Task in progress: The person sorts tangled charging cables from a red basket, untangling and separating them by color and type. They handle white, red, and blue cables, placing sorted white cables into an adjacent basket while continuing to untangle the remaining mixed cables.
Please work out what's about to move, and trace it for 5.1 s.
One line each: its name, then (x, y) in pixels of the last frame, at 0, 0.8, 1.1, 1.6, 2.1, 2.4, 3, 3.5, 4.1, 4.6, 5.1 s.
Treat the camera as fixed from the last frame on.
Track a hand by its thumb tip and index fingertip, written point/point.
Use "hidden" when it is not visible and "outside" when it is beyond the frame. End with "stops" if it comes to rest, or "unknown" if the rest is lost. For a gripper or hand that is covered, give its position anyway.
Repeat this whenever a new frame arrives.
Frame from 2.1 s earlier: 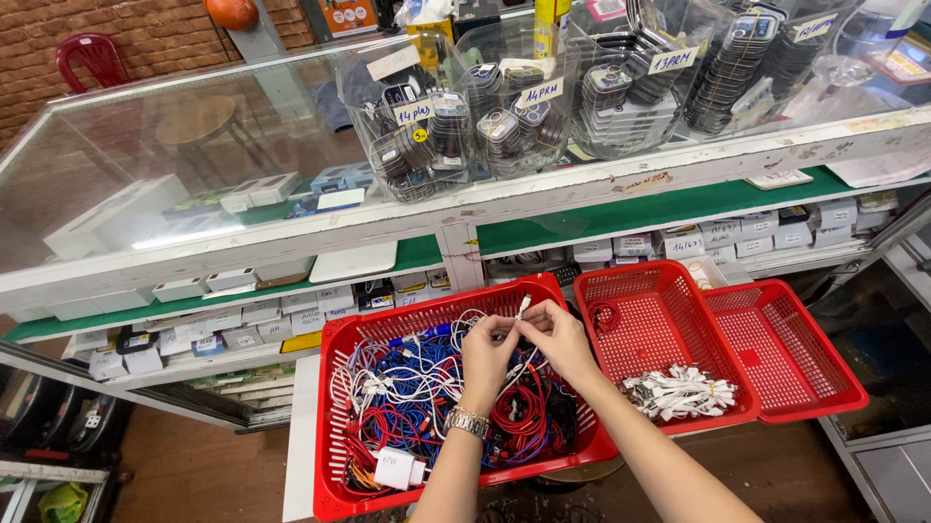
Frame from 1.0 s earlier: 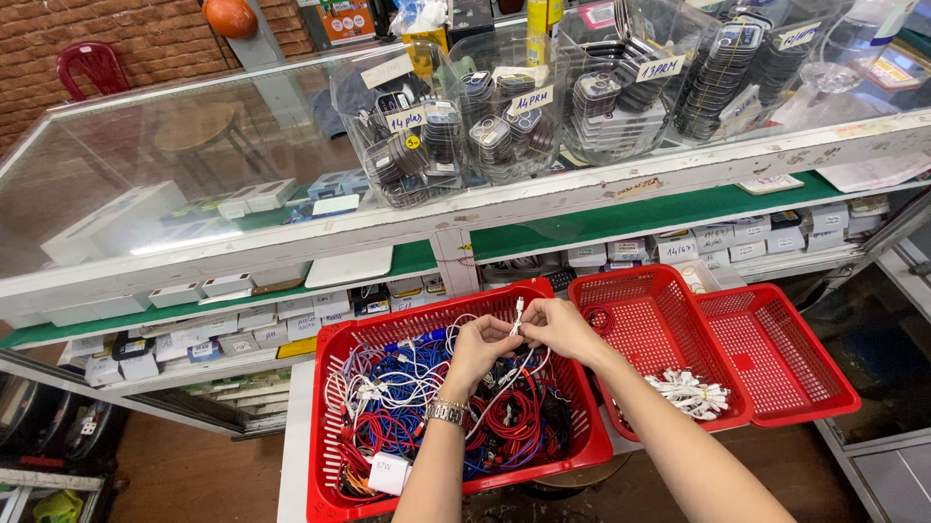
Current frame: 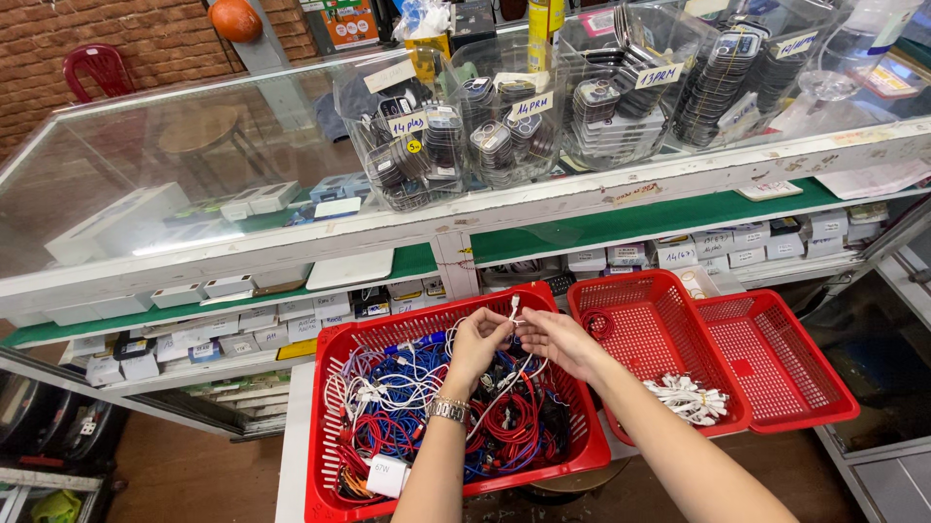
white charging cable: (514, 320) (510, 320) (513, 323) (518, 321) (525, 321) (524, 317) (524, 324) (533, 319) (534, 320) (534, 338) (513, 340)
left hand: (510, 325)/(508, 326) (508, 322)/(507, 323) (509, 324)/(513, 322) (511, 321)/(515, 321) (518, 323)/(521, 324) (519, 319)/(523, 318) (520, 316)/(529, 323) (531, 324)/(531, 322) (534, 322)/(534, 322) (542, 340)/(527, 309) (516, 347)/(514, 345)
right hand: (528, 313)/(519, 322) (525, 320)/(519, 325) (522, 330)/(526, 329) (523, 326)/(527, 326) (532, 325)/(538, 321) (535, 322)/(532, 322) (537, 331)/(542, 325) (543, 309)/(542, 316) (546, 310)/(548, 313) (539, 310)/(548, 309) (518, 321)/(507, 319)

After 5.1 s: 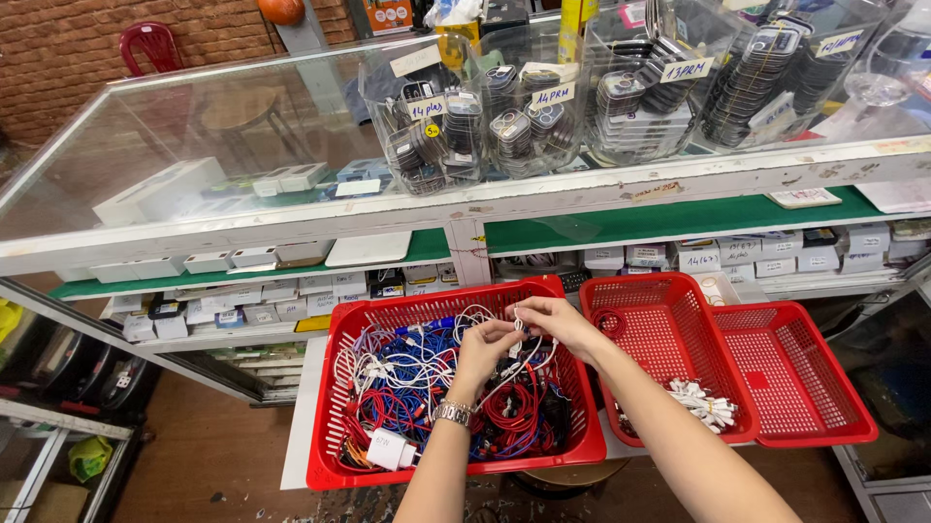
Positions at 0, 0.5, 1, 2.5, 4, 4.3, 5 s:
white charging cable: (518, 328) (507, 320) (480, 331) (477, 346) (505, 324) (506, 313) (498, 308)
left hand: (520, 335)/(519, 333) (482, 342)/(480, 343) (442, 342)/(445, 340) (474, 346)/(471, 341) (505, 323)/(504, 325) (506, 313)/(505, 317) (493, 302)/(495, 306)
right hand: (525, 310)/(515, 307) (545, 277)/(542, 283) (523, 292)/(523, 294) (497, 398)/(498, 395) (512, 319)/(515, 324) (511, 315)/(522, 320) (508, 309)/(514, 316)

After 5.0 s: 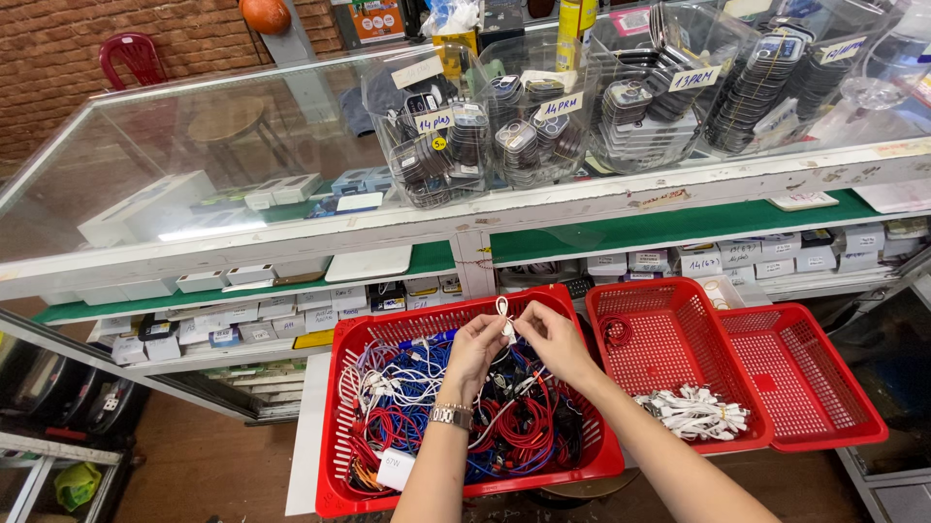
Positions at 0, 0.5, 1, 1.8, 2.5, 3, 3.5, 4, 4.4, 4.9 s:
white charging cable: (506, 323) (519, 321) (534, 328) (511, 336) (465, 337) (425, 380) (472, 344) (492, 337) (488, 336) (498, 348)
left hand: (501, 316)/(503, 320) (516, 323)/(518, 322) (532, 337)/(526, 330) (509, 331)/(508, 331) (426, 360)/(432, 355) (375, 383)/(371, 377) (418, 339)/(410, 333) (479, 353)/(495, 334) (470, 330)/(479, 328) (477, 353)/(485, 354)
right hand: (517, 324)/(523, 331) (527, 316)/(531, 330) (531, 300)/(544, 306) (524, 319)/(515, 321) (507, 304)/(507, 299) (450, 372)/(450, 368) (532, 324)/(530, 318) (532, 340)/(518, 331) (501, 366)/(508, 353) (510, 348)/(515, 347)

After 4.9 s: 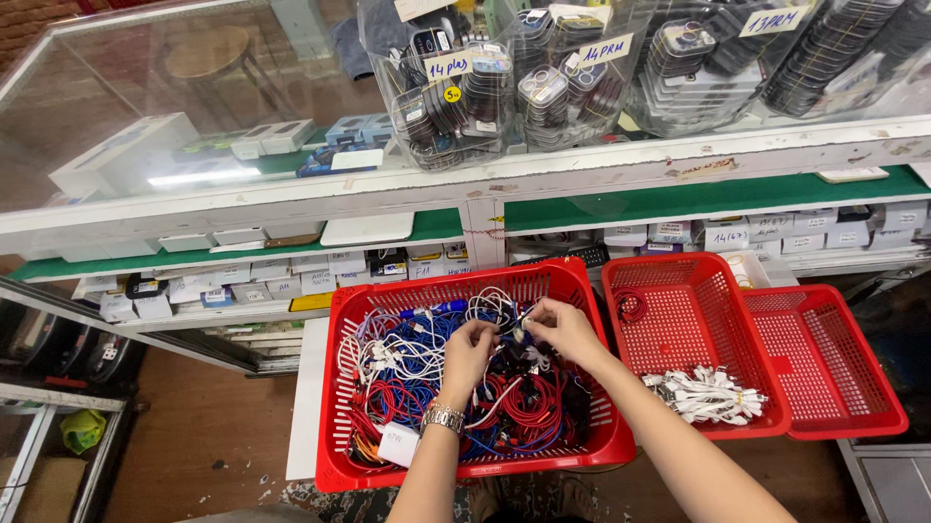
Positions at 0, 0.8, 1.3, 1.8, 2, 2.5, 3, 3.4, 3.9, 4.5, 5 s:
white charging cable: (512, 324) (552, 311) (560, 316) (559, 314) (559, 311) (559, 307) (549, 314) (553, 306) (556, 306) (558, 313) (558, 330)
left hand: (490, 329)/(498, 330) (546, 317)/(548, 309) (558, 320)/(560, 314) (557, 319)/(558, 315) (555, 318)/(562, 318) (557, 316)/(552, 310) (544, 308)/(548, 312) (554, 310)/(552, 306) (557, 311)/(555, 308) (556, 312)/(564, 305) (571, 350)/(569, 335)
right hand: (526, 325)/(531, 324) (562, 324)/(562, 310) (571, 315)/(568, 312) (569, 315)/(566, 311) (576, 316)/(574, 314) (569, 304)/(562, 308) (569, 330)/(572, 320) (571, 311)/(565, 314) (571, 312)/(563, 314) (577, 315)/(585, 310) (574, 328)/(574, 331)

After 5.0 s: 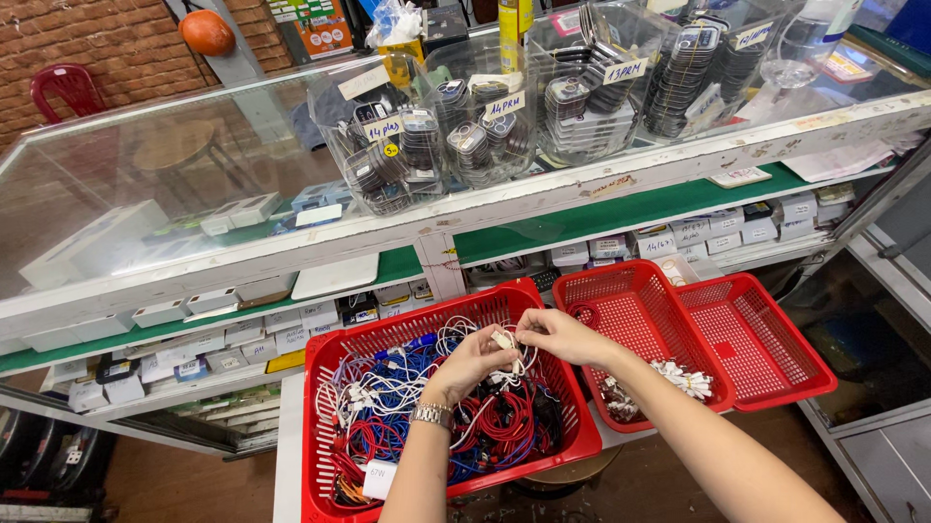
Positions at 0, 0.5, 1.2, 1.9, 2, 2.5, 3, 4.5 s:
white charging cable: (505, 340) (499, 335) (493, 339) (479, 333) (470, 333) (433, 371) (372, 370) (473, 345)
left hand: (517, 355)/(515, 343) (499, 334)/(498, 327) (495, 344)/(490, 343) (431, 338)/(436, 330) (421, 343)/(428, 337) (405, 382)/(407, 377) (363, 366)/(367, 363) (472, 342)/(474, 331)
right hand: (517, 335)/(520, 339) (520, 330)/(521, 333) (519, 332)/(520, 329) (524, 311)/(519, 316) (524, 309)/(518, 313) (450, 309)/(451, 306) (361, 369)/(369, 356) (481, 346)/(481, 341)

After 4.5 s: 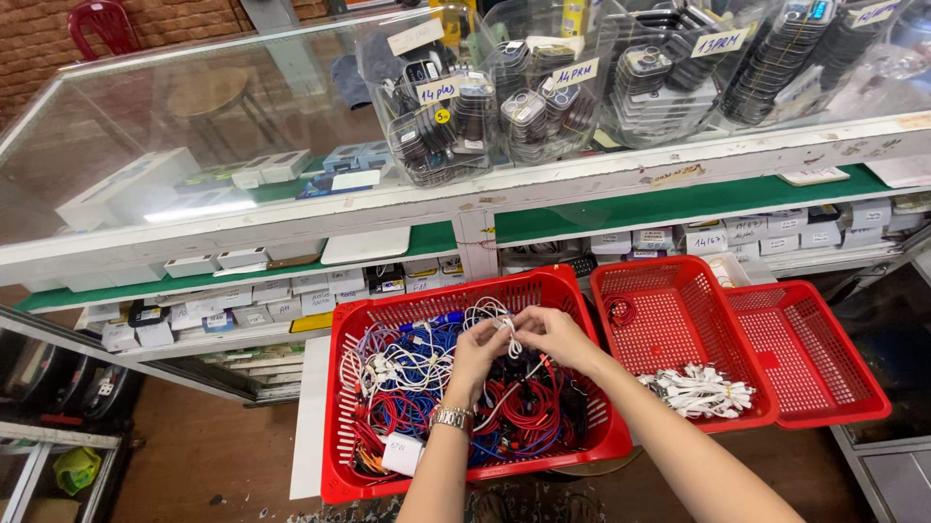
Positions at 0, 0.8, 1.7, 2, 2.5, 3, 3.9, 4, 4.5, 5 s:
white charging cable: (508, 331) (536, 324) (518, 306) (530, 306) (532, 304) (539, 303) (527, 307) (527, 308) (528, 300) (523, 311)
left hand: (508, 329)/(509, 317) (529, 309)/(525, 307) (523, 307)/(513, 300) (527, 304)/(523, 297) (536, 316)/(527, 299) (539, 312)/(534, 299) (527, 311)/(521, 302) (527, 311)/(520, 303) (532, 308)/(526, 299) (526, 319)/(518, 311)
right hand: (517, 334)/(516, 329) (543, 331)/(543, 327) (537, 329)/(545, 330) (548, 324)/(548, 315) (547, 310)/(555, 306) (549, 297)/(555, 309) (551, 306)/(555, 305) (545, 321)/(550, 312) (538, 308)/(544, 312) (546, 269)/(550, 285)

